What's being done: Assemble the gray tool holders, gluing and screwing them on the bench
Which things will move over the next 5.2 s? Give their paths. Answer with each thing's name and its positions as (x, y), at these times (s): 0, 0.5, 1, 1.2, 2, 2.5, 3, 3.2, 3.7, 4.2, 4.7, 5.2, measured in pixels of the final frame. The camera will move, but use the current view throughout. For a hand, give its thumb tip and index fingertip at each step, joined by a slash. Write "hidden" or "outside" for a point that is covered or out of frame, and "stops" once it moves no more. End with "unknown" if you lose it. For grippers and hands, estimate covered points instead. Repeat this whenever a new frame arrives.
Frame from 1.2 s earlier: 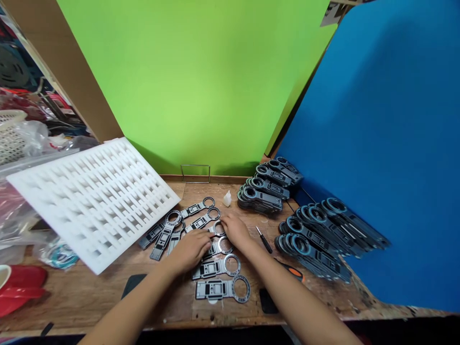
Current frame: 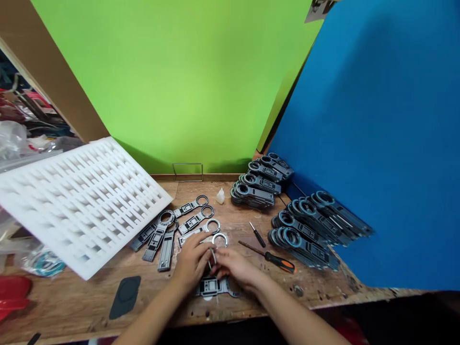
thin silver metal ring: (213, 257) (219, 267) (234, 283) stops
thin silver metal ring: hidden hidden hidden hidden hidden hidden (113, 237) (127, 239) (207, 212) stops
left hand: (210, 248)/(216, 246) (210, 267)/(216, 256) (221, 292)/(224, 288) (220, 291)/(227, 285) (228, 305)/(238, 285) (150, 254)/(149, 243) (123, 228)/(119, 231) (133, 237)/(134, 235) (198, 225)/(200, 221) (199, 222)/(201, 219) (201, 223)/(209, 216) (204, 222)/(210, 213)
right hand: (214, 248)/(209, 259) (227, 263)/(228, 268) (243, 276)/(240, 281) (245, 279)/(243, 285) (248, 298)/(236, 287) (237, 281)/(232, 275) (233, 283)/(227, 279) (229, 277)/(221, 273) (215, 218)/(210, 217) (210, 208)/(206, 207) (217, 216)/(210, 213) (223, 218)/(212, 213)

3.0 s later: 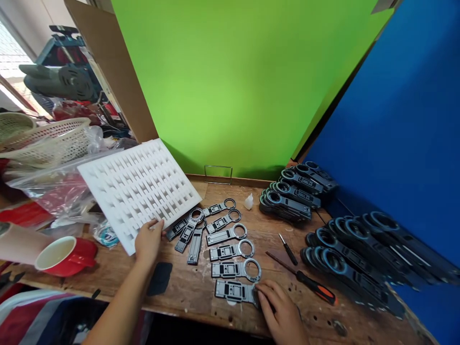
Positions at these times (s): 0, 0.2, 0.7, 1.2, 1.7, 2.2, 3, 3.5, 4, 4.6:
thin silver metal ring: (154, 224) (165, 228) (235, 215) stops
thin silver metal ring: hidden hidden hidden hidden hidden hidden hidden (167, 220) (209, 216) (228, 203)
left hand: (163, 218)/(159, 219) (171, 226)/(171, 226) (226, 226)/(228, 223) (227, 224)/(228, 222) (228, 225)/(236, 220) (232, 225)/(238, 216) (165, 220)/(163, 225) (163, 214)/(167, 219) (204, 223)/(205, 225) (222, 209)/(224, 206)
right hand: (261, 294)/(254, 288) (257, 286)/(248, 280) (244, 223)/(239, 220) (238, 211)/(233, 210) (245, 220)/(237, 216) (250, 224)/(239, 217) (246, 224)/(240, 217) (247, 219)/(243, 212) (220, 230)/(214, 217) (235, 200)/(229, 196)

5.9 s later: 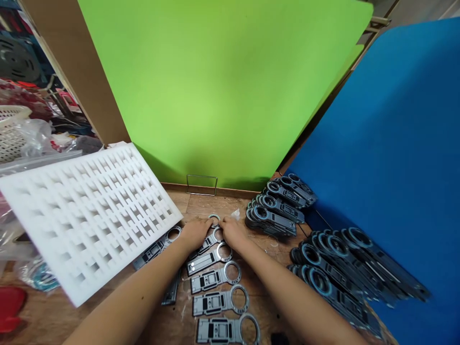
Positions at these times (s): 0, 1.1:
left hand: (206, 228)/(213, 224) (218, 226)/(218, 219)
right hand: (223, 226)/(218, 224) (263, 309)/(253, 295)

